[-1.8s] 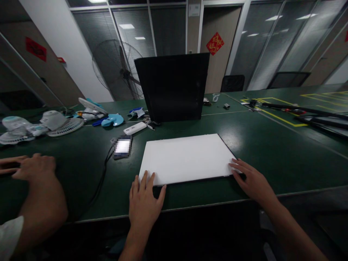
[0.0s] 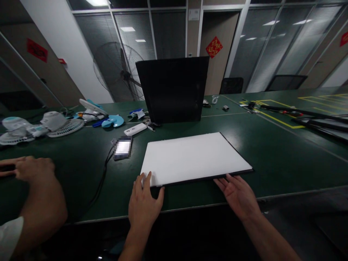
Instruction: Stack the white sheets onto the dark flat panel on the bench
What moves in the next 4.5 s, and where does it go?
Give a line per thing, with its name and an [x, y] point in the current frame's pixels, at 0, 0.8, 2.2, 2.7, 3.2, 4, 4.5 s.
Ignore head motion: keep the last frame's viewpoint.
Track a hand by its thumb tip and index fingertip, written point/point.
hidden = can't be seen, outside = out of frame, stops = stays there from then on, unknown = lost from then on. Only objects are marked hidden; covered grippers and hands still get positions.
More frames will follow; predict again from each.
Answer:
dark flat panel: [193, 159] [202, 156] hidden hidden [214, 154] [183, 154] [183, 154]
translucent white sheet: [192, 157] [200, 154] hidden [253, 130] [253, 130] [253, 130] [256, 129]
left hand: [158, 186]/[149, 173] [156, 185]/[135, 171] [158, 187]/[154, 177] [158, 187]/[154, 177] [149, 193]/[143, 172] [164, 184]/[159, 174] [159, 174]/[158, 168]
right hand: [226, 174]/[231, 172] [215, 170]/[223, 171] unknown

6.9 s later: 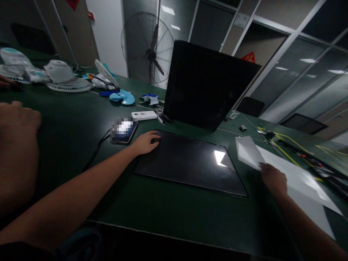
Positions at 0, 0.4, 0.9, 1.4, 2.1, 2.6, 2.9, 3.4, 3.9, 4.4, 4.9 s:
translucent white sheet: [280, 183] [216, 165] [187, 163] [190, 161] [190, 161] [190, 161] [190, 161] [190, 161] hidden hidden hidden
glossy white sheet: [302, 179] [302, 179] [302, 179] [302, 179] [281, 166] [277, 167] [275, 166] [227, 169] [190, 161] [192, 162] [190, 159]
translucent white sheet: hidden hidden hidden hidden hidden hidden hidden [272, 163] [272, 163] [272, 163] [280, 166]
left hand: [159, 142]/[161, 138] [159, 135]/[161, 136] [158, 141]/[158, 134] [160, 142]/[158, 135] [163, 146]/[161, 135] [163, 146]/[161, 135] [163, 147]/[160, 135] [160, 140]/[159, 135] stops
right hand: [263, 166]/[262, 165] [201, 180]/[193, 167] [209, 154]/[206, 145] [241, 155]/[248, 153] [246, 153]/[253, 154] [247, 154]/[248, 156] [246, 152]/[248, 153] [193, 168]/[189, 165] [185, 165]/[180, 154] [240, 157]/[246, 154] [246, 155]/[250, 153]

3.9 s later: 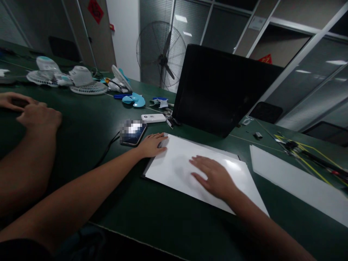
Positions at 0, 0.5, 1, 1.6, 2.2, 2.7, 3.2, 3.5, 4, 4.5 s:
translucent white sheet: [299, 181] [299, 181] [312, 185] [232, 169] [213, 169] [201, 169] stops
translucent white sheet: hidden hidden hidden [306, 185] [306, 185] [306, 185] [305, 190] [305, 192] [272, 172] [230, 166]
right hand: [193, 173]/[189, 161] [255, 168]/[263, 165] [263, 166]/[268, 165] [216, 180]/[206, 167] [218, 175]/[218, 163] [219, 177]/[213, 164] unknown

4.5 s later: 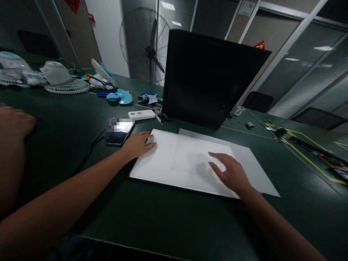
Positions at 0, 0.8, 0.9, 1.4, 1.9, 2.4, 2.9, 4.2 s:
dark flat panel: [189, 162] [189, 162] [189, 162] [189, 162] [189, 162] [189, 162] [189, 162] [196, 158]
translucent white sheet: [217, 159] [202, 169] [202, 170] [200, 163] [192, 165] [192, 161] [192, 162] [196, 157]
right hand: [211, 164]/[209, 154] [220, 161]/[224, 153] [221, 161]/[224, 152] [222, 159]/[225, 151] [213, 162]/[216, 152] [218, 161]/[223, 154] [223, 159]/[235, 155] [246, 151]/[240, 145]

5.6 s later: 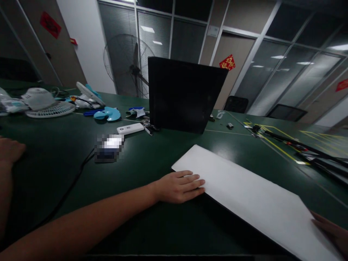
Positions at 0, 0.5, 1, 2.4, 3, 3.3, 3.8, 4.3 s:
dark flat panel: [239, 190] [273, 195] [260, 182] [197, 181] [189, 164] stops
translucent white sheet: [239, 187] [281, 192] [266, 173] hidden [233, 164] [197, 159] [190, 162] [151, 153]
left hand: [194, 195]/[203, 193] [236, 186]/[238, 184] [242, 178]/[247, 176] [165, 197]/[172, 191] [173, 189]/[177, 181] [177, 178]/[172, 177] [168, 173]/[169, 165] [168, 173]/[169, 163]

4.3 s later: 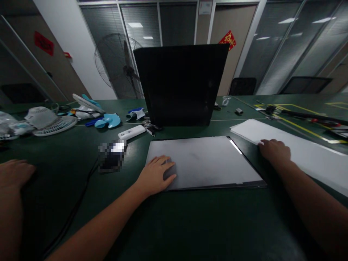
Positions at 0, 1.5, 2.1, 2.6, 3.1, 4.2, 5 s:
translucent white sheet: [291, 151] [228, 152] [208, 159] [204, 158] [199, 160] [199, 161] [202, 161]
left hand: [174, 176]/[175, 164] [182, 193]/[185, 176] [181, 192]/[186, 180] [181, 183]/[187, 181] [172, 183]/[172, 181] [166, 164]/[156, 153] [165, 165]/[158, 155]
right hand: [259, 143]/[261, 142] [219, 162]/[212, 154] [208, 176]/[201, 172] [206, 180]/[197, 176] [238, 144]/[235, 143] [230, 150]/[227, 142] [234, 145]/[232, 142]

